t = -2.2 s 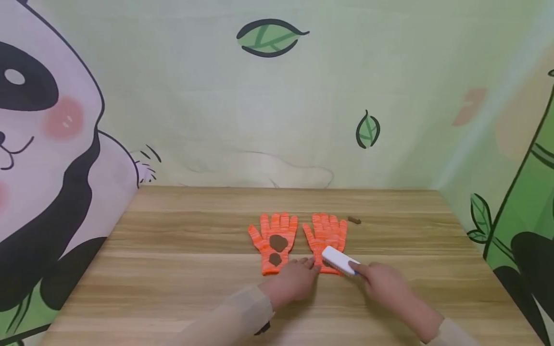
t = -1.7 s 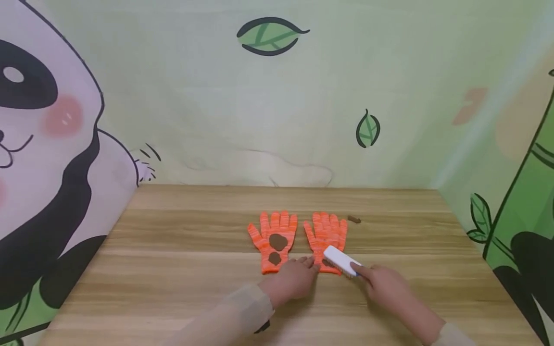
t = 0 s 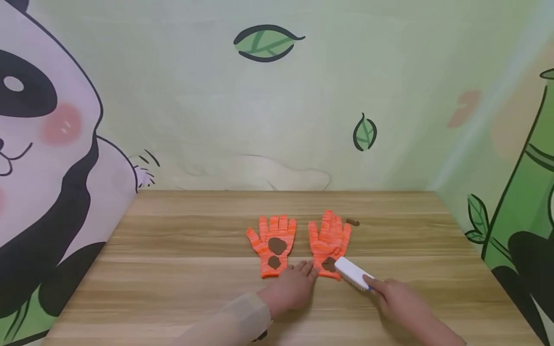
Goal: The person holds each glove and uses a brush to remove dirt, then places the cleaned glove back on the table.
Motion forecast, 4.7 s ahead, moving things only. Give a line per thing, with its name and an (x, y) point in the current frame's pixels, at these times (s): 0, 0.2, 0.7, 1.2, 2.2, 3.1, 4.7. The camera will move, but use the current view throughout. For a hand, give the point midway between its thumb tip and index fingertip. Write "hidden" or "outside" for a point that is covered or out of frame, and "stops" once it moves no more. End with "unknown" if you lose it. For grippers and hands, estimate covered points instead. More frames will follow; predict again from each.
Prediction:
white cleaning brush with blue handle: (354, 274) (331, 261) (336, 262) (335, 264) (340, 264) (349, 260) (363, 266)
right hand: (352, 273) (339, 268) (344, 269) (344, 269) (350, 272) (355, 271) (359, 268)

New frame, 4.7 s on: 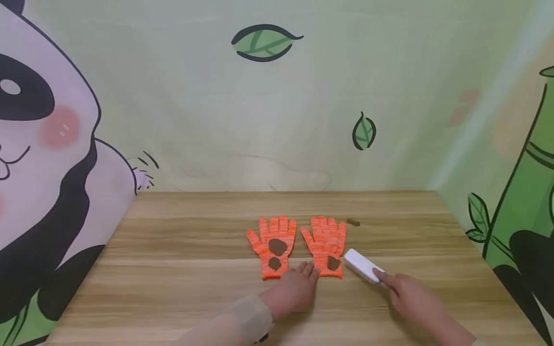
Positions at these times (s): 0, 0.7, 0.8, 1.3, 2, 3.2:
white cleaning brush with blue handle: (364, 266) (346, 258) (332, 258) (353, 264) (344, 274) (363, 279)
right hand: (360, 268) (349, 266) (343, 265) (355, 271) (355, 278) (368, 283)

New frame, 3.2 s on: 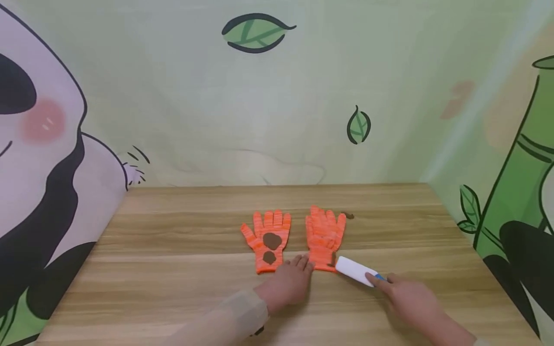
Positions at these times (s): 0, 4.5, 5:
white cleaning brush with blue handle: (357, 272) (353, 281) (372, 272)
left hand: (305, 265) (315, 250) (315, 249)
right hand: (361, 276) (354, 286) (368, 280)

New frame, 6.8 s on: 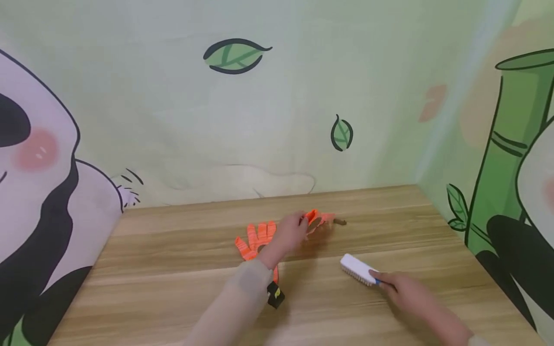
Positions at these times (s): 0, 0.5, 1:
white cleaning brush with blue handle: (360, 270) (381, 251) hidden
right hand: (365, 268) (381, 256) unknown

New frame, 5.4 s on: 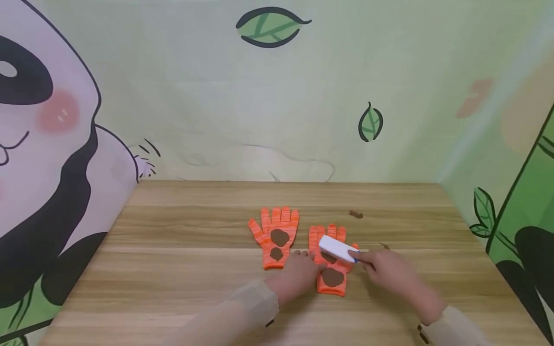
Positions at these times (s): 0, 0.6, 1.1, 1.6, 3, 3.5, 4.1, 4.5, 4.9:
white cleaning brush with blue handle: (339, 249) (343, 250) (343, 245) (346, 247) (347, 249) (341, 246) (338, 247) (329, 240) (359, 242)
orange knit glove: (331, 259) (330, 259) (327, 252) stops
left hand: (313, 264) (313, 263) (310, 257) stops
right hand: (344, 253) (348, 255) (345, 248) (349, 248) (352, 251) (346, 249) (343, 249) (338, 245) (360, 248)

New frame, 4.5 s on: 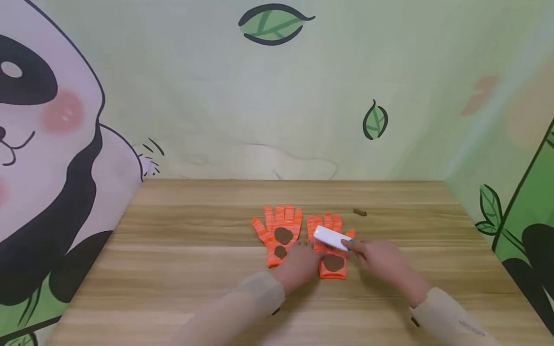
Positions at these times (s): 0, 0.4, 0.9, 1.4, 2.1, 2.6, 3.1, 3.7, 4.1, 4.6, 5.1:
white cleaning brush with blue handle: (333, 238) (363, 240) (359, 246) (345, 246) (353, 249) (336, 242) (332, 236) (365, 236) (341, 232) (353, 240) (364, 247)
right hand: (342, 243) (364, 246) (360, 250) (350, 250) (358, 253) (343, 244) (339, 240) (368, 241) (347, 237) (356, 243) (365, 249)

